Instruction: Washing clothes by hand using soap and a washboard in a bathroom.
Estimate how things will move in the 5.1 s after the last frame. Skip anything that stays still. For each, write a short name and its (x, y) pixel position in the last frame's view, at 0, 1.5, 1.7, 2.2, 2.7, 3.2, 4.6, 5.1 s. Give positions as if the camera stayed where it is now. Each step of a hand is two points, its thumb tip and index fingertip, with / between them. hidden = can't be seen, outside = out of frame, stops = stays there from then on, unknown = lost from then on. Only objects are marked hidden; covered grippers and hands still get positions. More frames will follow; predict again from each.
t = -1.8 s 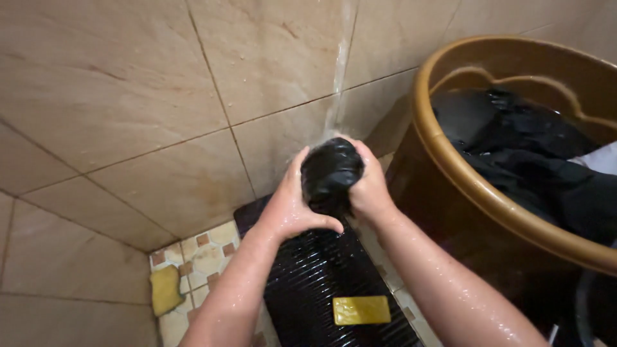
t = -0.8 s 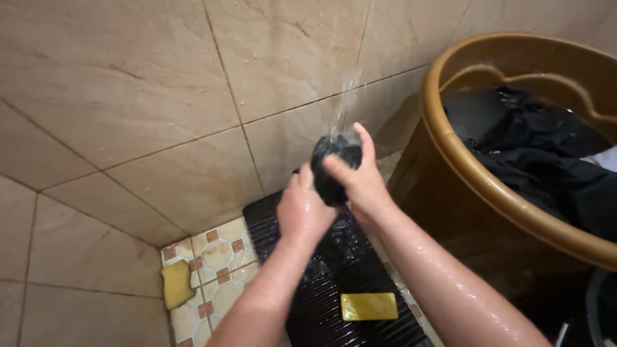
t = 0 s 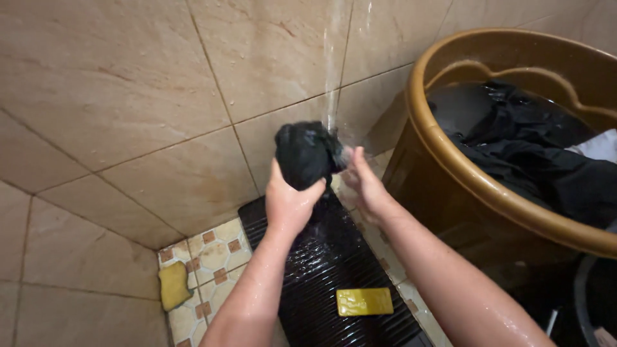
black garment: (307, 154) (311, 178) (310, 168) (329, 174) (326, 183) (332, 197) (321, 172) (329, 178)
left hand: (323, 176)/(293, 150) (273, 161)/(266, 167) (273, 161)/(268, 172) (295, 144)/(312, 134) (302, 152)/(307, 154) (332, 171)/(318, 155) (296, 148)/(301, 152) (341, 172)/(319, 164)
right hand: (362, 154)/(347, 155) (322, 181)/(339, 146) (307, 205)/(324, 155) (359, 160)/(335, 168) (338, 153)/(328, 137) (346, 155)/(338, 164) (344, 149)/(330, 133) (345, 148)/(331, 166)

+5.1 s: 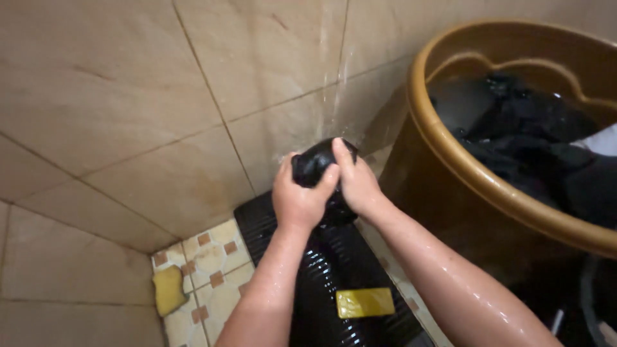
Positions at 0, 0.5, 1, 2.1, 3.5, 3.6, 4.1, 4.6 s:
black garment: (324, 175) (317, 183) (322, 175) (304, 187) (316, 190) (311, 189) (322, 187) (321, 195)
left hand: (337, 170)/(313, 162) (294, 152)/(294, 155) (285, 148)/(261, 152) (271, 165)/(288, 154) (299, 170)/(288, 164) (295, 167)/(288, 163) (334, 167)/(314, 174) (300, 169)/(300, 180)
right hand: (340, 145)/(326, 163) (333, 151)/(328, 141) (362, 127)/(316, 130) (319, 176)/(311, 143) (322, 185)/(325, 157) (312, 194)/(316, 158) (329, 166)/(318, 176) (322, 168)/(319, 169)

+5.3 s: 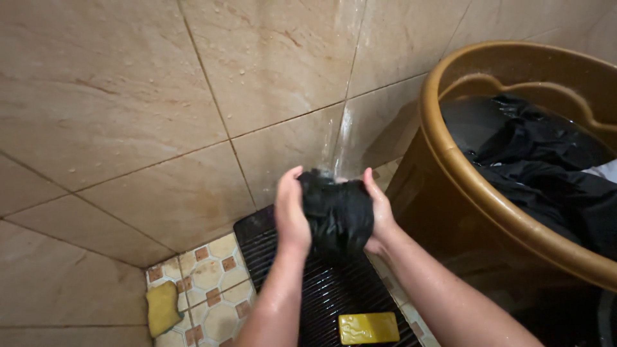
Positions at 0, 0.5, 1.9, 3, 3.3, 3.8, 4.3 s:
black garment: (335, 214) (336, 224) (332, 196) (326, 193) (338, 191) (535, 231) outside
left hand: (307, 184)/(302, 173) (325, 196)/(315, 201) (310, 186)/(309, 187) (340, 186)/(320, 175) (348, 181)/(333, 177) (608, 263)/(588, 189) outside
right hand: (369, 169)/(330, 180) (339, 189)/(335, 198) (337, 186)/(334, 179) (347, 161)/(322, 173) (355, 167)/(344, 174) (586, 226)/(524, 213) outside

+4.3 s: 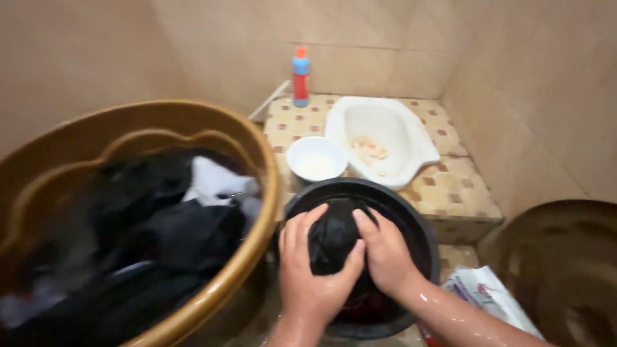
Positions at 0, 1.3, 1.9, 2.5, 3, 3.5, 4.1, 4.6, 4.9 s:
red and light blue garment: hidden hidden (52, 297) outside outside outside outside outside outside
left hand: (354, 239)/(321, 202) (80, 285)/(77, 284) (20, 248)/(13, 255) outside outside outside unknown
right hand: (354, 210)/(343, 213) (89, 299)/(58, 262) (87, 278)/(71, 248) (40, 269)/(50, 253) outside outside outside outside outside

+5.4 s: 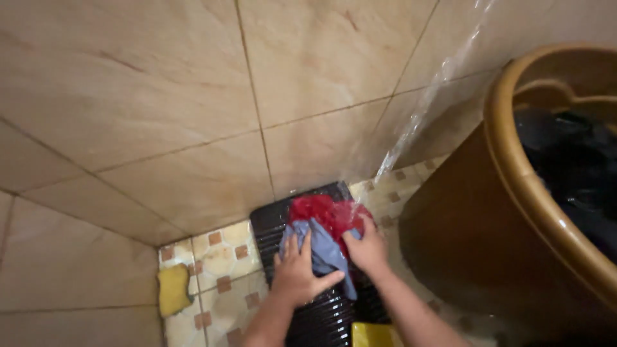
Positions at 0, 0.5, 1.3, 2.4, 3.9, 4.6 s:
red and light blue garment: (324, 237) (330, 243) (326, 230) (332, 222) (335, 241) (330, 241)
left hand: (343, 282)/(307, 235) (320, 277)/(312, 247) (334, 261)/(308, 226) (331, 252)/(310, 229) (314, 256)/(308, 231) (325, 253)/(305, 229)
right hand: (347, 233)/(363, 215) (322, 261)/(338, 226) (316, 204)/(324, 191) (326, 216)/(335, 192) (339, 239)/(349, 229) (341, 225)/(348, 215)

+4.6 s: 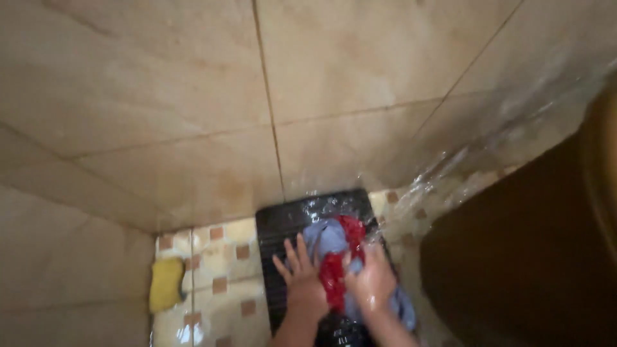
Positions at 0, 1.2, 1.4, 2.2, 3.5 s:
red and light blue garment: (342, 260) (343, 284) (349, 284) outside (347, 343)
left hand: (334, 273)/(316, 241) (334, 270)/(331, 259) (321, 239)/(320, 228) (360, 272)/(368, 247) (335, 250)/(356, 238)
right hand: (357, 244)/(366, 233) (353, 263)/(365, 245) (374, 252)/(380, 245) (353, 298)/(361, 261) (372, 293)/(366, 265)

